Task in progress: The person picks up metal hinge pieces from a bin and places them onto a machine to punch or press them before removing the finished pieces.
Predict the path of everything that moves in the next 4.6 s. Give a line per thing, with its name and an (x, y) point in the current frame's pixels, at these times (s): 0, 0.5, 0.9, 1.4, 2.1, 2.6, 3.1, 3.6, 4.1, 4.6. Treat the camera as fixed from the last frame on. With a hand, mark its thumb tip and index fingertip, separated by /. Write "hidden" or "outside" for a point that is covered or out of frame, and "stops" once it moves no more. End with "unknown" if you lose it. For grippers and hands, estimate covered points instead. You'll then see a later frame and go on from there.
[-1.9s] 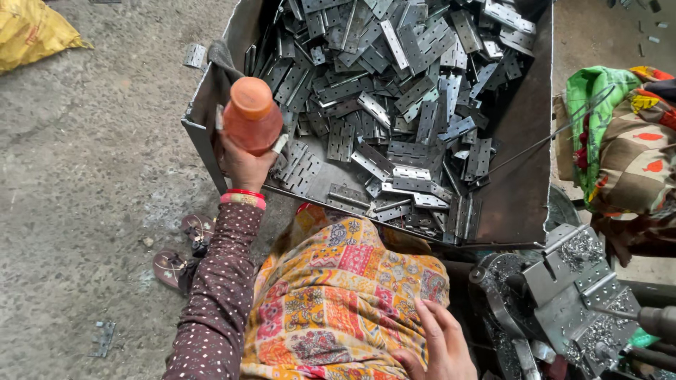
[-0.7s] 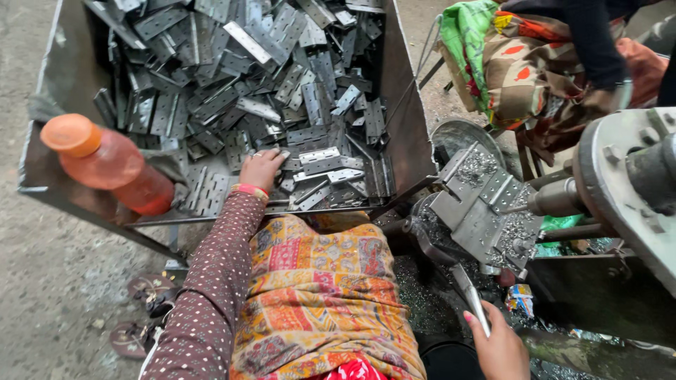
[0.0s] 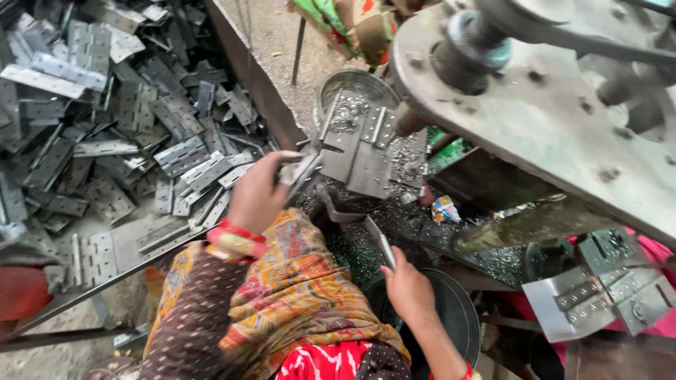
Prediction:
metal machine lever handle: (381, 243) (377, 249) (375, 246) (364, 259) (364, 254) (361, 264) (360, 263) (360, 262) (390, 258) (377, 245)
steel hinge: (303, 172) (359, 189) (367, 164) (367, 163) (366, 157) (368, 158) (371, 145) (373, 135) (372, 176) (366, 158)
left hand: (286, 178)/(287, 158) (362, 213)/(359, 194) (364, 180)/(362, 169) (362, 181)/(360, 172) (363, 178)/(361, 170) (364, 182)/(362, 175) (364, 172)/(363, 169) (367, 162)/(366, 159) (365, 206)/(367, 192) (381, 187)/(381, 177)
right hand: (384, 267)/(396, 248) (375, 270)/(391, 263) (371, 265)/(387, 260) (360, 277)/(373, 273) (363, 274)/(376, 268) (358, 281)/(370, 272) (357, 280)/(368, 275) (357, 279)/(368, 275) (385, 267)/(390, 259) (371, 265)/(388, 267)

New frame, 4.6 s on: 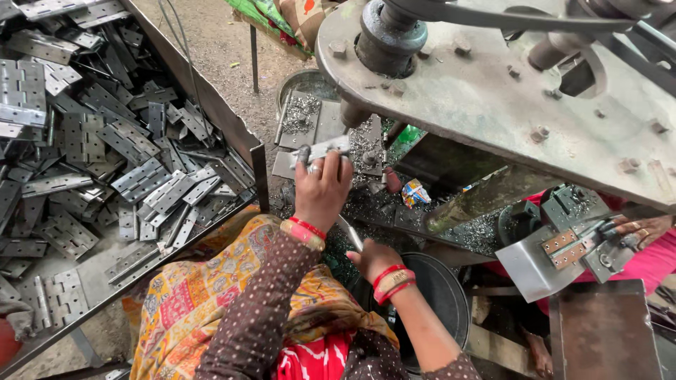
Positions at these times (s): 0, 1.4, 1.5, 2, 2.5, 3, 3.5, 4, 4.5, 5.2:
metal machine lever handle: (352, 234) (345, 256) (343, 257) (346, 261) (347, 254) (358, 245) (357, 238) (356, 234) (356, 237) (355, 245)
steel hinge: (321, 151) (332, 147) (329, 147) (334, 143) (329, 130) (256, 173) hidden hidden hidden hidden
steel hinge: (168, 193) (168, 193) (168, 193) (168, 193) (168, 193) (168, 193) (170, 193) (169, 189) (160, 184) (326, 183)
left hand: (340, 177)/(339, 168) (330, 167)/(327, 156) (328, 170)/(325, 160) (332, 167)/(330, 160) (331, 167)/(329, 165) (261, 183)/(257, 171) (177, 209)/(169, 193) (177, 200)/(172, 192) (157, 189)/(152, 182) (335, 202)/(325, 182)
right hand: (349, 255)/(368, 254) (344, 272)/(356, 269) (343, 273)/(354, 269) (345, 276)/(357, 274) (347, 273)/(360, 272) (353, 264)/(367, 262) (354, 256)/(365, 256) (352, 253)/(363, 252) (352, 256)/(363, 254) (349, 262)/(367, 255)

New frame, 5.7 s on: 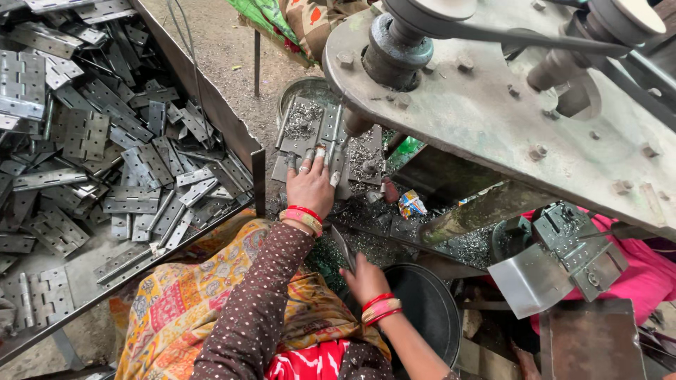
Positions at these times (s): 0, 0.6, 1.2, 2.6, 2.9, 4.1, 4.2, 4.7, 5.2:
steel hinge: (326, 158) (332, 145) (332, 134) (343, 201) (335, 158) (330, 160) (333, 155) (331, 149) (332, 139)
left hand: (329, 177)/(323, 163) (332, 168)/(330, 156) (330, 164)/(329, 159) (337, 217)/(338, 205) (346, 181)/(345, 177) (330, 177)/(325, 166) (330, 175)/(328, 166) (327, 173)/(325, 166) (327, 167)/(324, 162)

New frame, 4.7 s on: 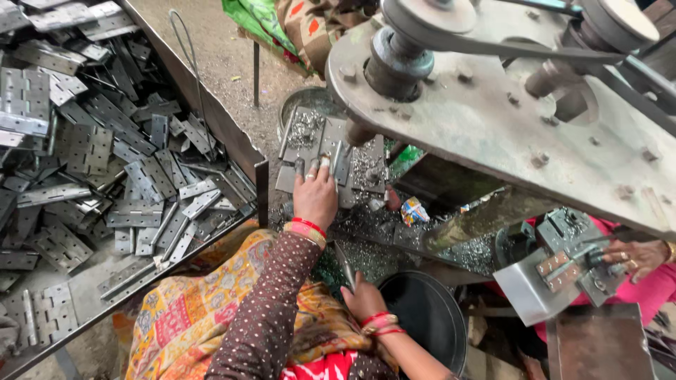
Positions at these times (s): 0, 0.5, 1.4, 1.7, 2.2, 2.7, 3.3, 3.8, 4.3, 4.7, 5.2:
metal machine lever handle: (344, 266) (344, 269) (358, 260) (361, 259) (360, 255) (355, 260) (352, 264) (347, 273) (344, 272) (348, 273) (351, 265)
steel hinge: (334, 160) (335, 150) (198, 200) hidden hidden hidden hidden hidden hidden hidden hidden
steel hinge: hidden hidden hidden hidden (164, 226) (279, 175) (337, 179) (337, 176) (338, 162) (341, 156) (340, 147)
left hand: (331, 184)/(328, 177) (330, 178)/(328, 174) (220, 204)/(212, 191) (203, 211)/(203, 199) (179, 231)/(180, 220) (277, 203)/(277, 190) (341, 196)/(330, 188) (333, 197)/(330, 183) (334, 190)/(331, 179) (337, 180)/(335, 174) (338, 173)/(337, 169)
right hand: (343, 284)/(358, 277) (341, 287)/(354, 279) (354, 283)/(368, 281) (356, 279)/(368, 277) (354, 277)/(367, 276) (351, 282)/(366, 275) (347, 284)/(363, 280) (344, 291)/(357, 284) stops

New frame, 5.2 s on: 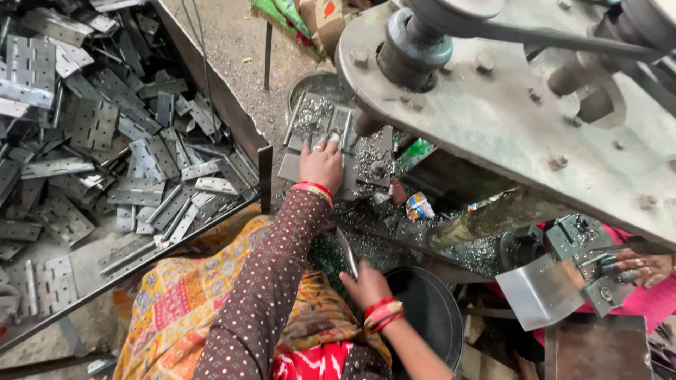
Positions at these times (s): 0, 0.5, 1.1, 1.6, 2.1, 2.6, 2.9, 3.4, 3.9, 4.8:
steel hinge: (341, 132) (341, 147) (342, 172) (338, 168) (335, 162) (339, 152) (340, 144) (338, 139) (323, 167) hidden
left hand: (338, 159)/(337, 155) (337, 177)/(337, 171) (353, 190)/(356, 180) (336, 192)/(331, 175) (331, 185)/(328, 175) (336, 175)/(333, 167) (337, 167)/(335, 160) (334, 170)/(333, 163) (330, 179)/(330, 169) (165, 180)/(166, 173)

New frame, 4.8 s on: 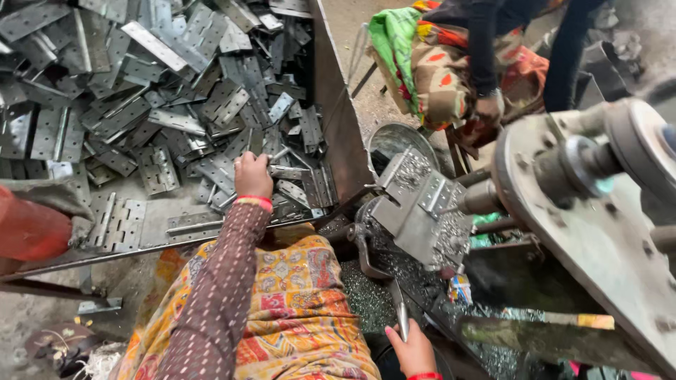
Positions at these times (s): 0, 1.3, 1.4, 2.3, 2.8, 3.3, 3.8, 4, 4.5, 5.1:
metal machine lever handle: (400, 309) (385, 311) (386, 309) (389, 302) (386, 308) (378, 311) (378, 309) (393, 306) stops
steel hinge: (255, 146) (426, 220) (426, 219) (432, 213) (429, 213) (432, 203) (438, 192) (438, 203) (448, 256) (427, 233)
left hand: (263, 167)/(266, 161) (415, 237)/(415, 225) (416, 238)/(416, 226) (418, 232)/(418, 224) (420, 229)/(420, 218) (419, 227)/(416, 220) (425, 217)/(421, 214) (422, 231)/(422, 224) (444, 269)/(446, 266) (415, 250)/(418, 231)
right hand: (388, 328)/(399, 330) (375, 324)/(385, 328) (376, 325)/(388, 328) (377, 326)/(393, 331) (376, 328)/(391, 330) (368, 327)/(382, 328) (367, 326)/(377, 328) (380, 325)/(395, 330) (386, 320)/(403, 322) (383, 320)/(401, 323)

